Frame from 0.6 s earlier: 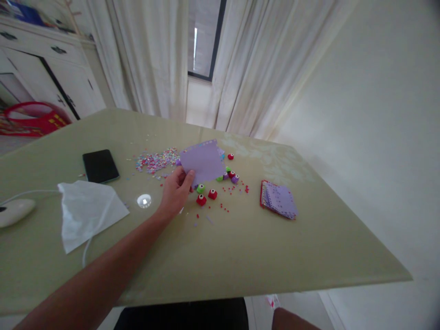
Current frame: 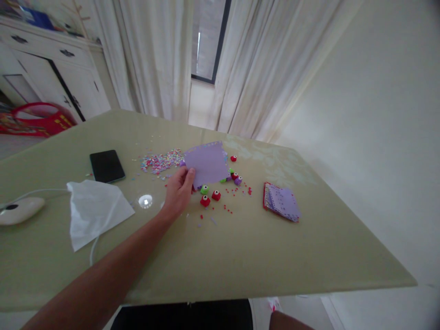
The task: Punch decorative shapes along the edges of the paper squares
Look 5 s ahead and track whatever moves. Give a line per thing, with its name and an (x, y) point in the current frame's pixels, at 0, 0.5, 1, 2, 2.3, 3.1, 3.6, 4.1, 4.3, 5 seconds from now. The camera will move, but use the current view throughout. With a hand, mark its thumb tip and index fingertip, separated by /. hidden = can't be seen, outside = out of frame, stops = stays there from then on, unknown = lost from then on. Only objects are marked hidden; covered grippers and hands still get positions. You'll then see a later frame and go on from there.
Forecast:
purple paper square with punched edges: (207, 164) (207, 165) (205, 164) (207, 163) (212, 169) (215, 173) (216, 174) (218, 175) (217, 176) (211, 166)
red craft punch: (217, 195) (217, 195) (217, 195) (220, 189) (220, 189) (221, 190) (221, 190) (223, 190) (220, 191) (224, 189)
left hand: (198, 167)/(193, 181) (198, 168)/(194, 182) (196, 167)/(192, 181) (203, 176)/(198, 174) (208, 180)/(203, 178) (209, 185)/(206, 188) (211, 185)/(208, 188) (212, 185)/(209, 188) (211, 183)/(207, 187) (209, 179)/(203, 180)

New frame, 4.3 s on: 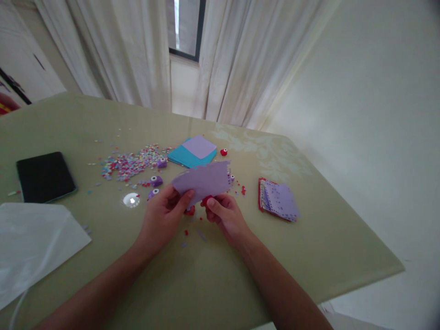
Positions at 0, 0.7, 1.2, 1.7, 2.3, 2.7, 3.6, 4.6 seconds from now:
purple paper square with punched edges: (203, 182) (194, 169) (200, 176) (204, 179) (194, 170) (200, 175) stops
left hand: (195, 192)/(191, 196) (191, 187)/(185, 188) (192, 192)/(188, 195) (196, 195)/(192, 202) (189, 189)/(181, 197) (195, 192)/(189, 197) stops
right hand: (205, 199)/(205, 206) (205, 205)/(211, 198) (210, 198)/(210, 202) (208, 196)/(211, 205) (203, 209)/(203, 206) (210, 199)/(208, 202) (215, 193)/(214, 197) (216, 192)/(210, 200)

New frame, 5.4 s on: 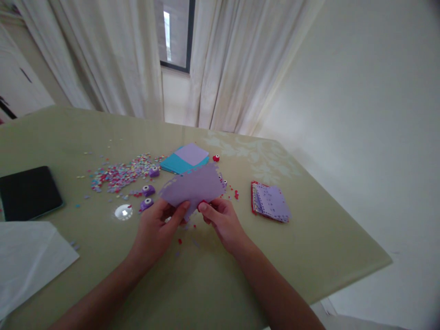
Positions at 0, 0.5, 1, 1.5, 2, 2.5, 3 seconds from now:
purple paper square with punched edges: (195, 187) (194, 188) (184, 179) (272, 194) (267, 199) (271, 201) (270, 202)
red craft punch: (203, 206) (202, 205) (194, 208) (190, 206) (184, 207) stops
left hand: (190, 203)/(185, 209) (190, 203)/(184, 210) (174, 190)/(170, 205) (261, 194)/(256, 196) (254, 198)/(250, 193) (263, 214)/(264, 206) (261, 212)/(266, 205)
right hand: (198, 205)/(202, 213) (195, 206)/(202, 216) (189, 214)/(189, 214) (186, 213)/(189, 211) (177, 217)/(183, 206) stops

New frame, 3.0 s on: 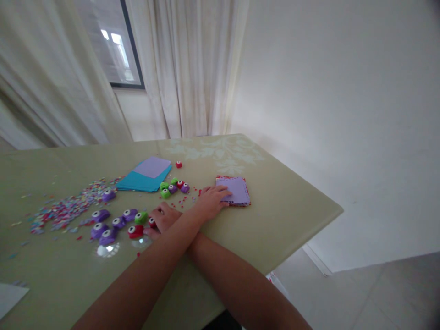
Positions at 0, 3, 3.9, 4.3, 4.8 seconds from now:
plain purple paper square: (152, 167) hidden (172, 201) (142, 196) (132, 191)
red craft punch: (153, 222) (170, 182) hidden hidden hidden
red craft punch: (135, 232) (157, 219) (174, 203) (181, 197) (166, 205)
right hand: (143, 235)/(150, 219) (147, 224)/(147, 205) (174, 207)/(165, 204) (173, 200)/(171, 196) (159, 199)/(162, 201)

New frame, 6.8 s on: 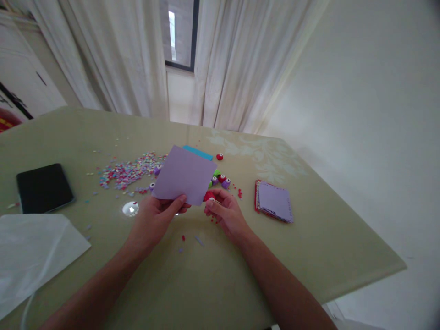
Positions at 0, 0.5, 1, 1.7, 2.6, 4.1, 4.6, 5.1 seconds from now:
plain purple paper square: (184, 176) (195, 181) (199, 182) (200, 182) (202, 183) (193, 175) (195, 177) (193, 182)
red craft punch: (209, 197) (200, 210) (197, 214) (199, 213) (199, 214) (208, 201) (217, 198) (225, 195)
left hand: (191, 196)/(185, 199) (191, 198)/(184, 207) (191, 200)/(186, 209) (192, 200)/(187, 209) (193, 201)/(190, 208) (190, 195)/(186, 206) (190, 195)/(186, 201) (187, 198)/(183, 197)
right hand: (204, 202)/(206, 197) (195, 215)/(196, 210) (192, 214)/(192, 214) (187, 216)/(193, 218) (186, 220)/(194, 217) (200, 202)/(204, 203) (207, 198)/(212, 202) (215, 197)/(219, 199)

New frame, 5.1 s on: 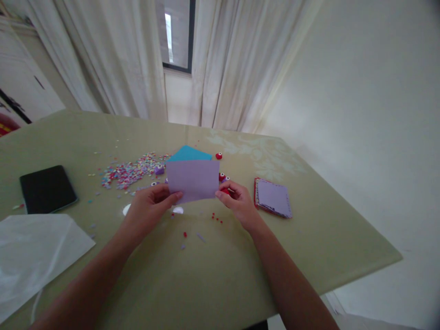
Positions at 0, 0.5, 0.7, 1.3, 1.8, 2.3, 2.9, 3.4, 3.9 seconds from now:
plain purple paper square: (193, 180) (184, 166) (186, 170) (188, 170) (191, 172) (196, 189) (185, 174) (190, 175) (194, 179)
red craft punch: (225, 192) (205, 200) (205, 199) (208, 195) (210, 196) (215, 197) (206, 199) (203, 202) (198, 211)
left hand: (189, 195)/(184, 194) (186, 189)/(181, 195) (191, 193)/(187, 197) (192, 192)/(187, 194) (195, 196)/(190, 201) (189, 194)/(184, 194) (191, 190)/(185, 198) (193, 194)/(187, 202) (197, 198)/(193, 204)
right hand: (215, 194)/(220, 196) (198, 208)/(198, 199) (198, 206)/(201, 197) (205, 199)/(204, 195) (206, 198)/(206, 195) (209, 199)/(209, 195) (201, 204)/(202, 196) (199, 208)/(201, 203) (194, 210)/(197, 213)

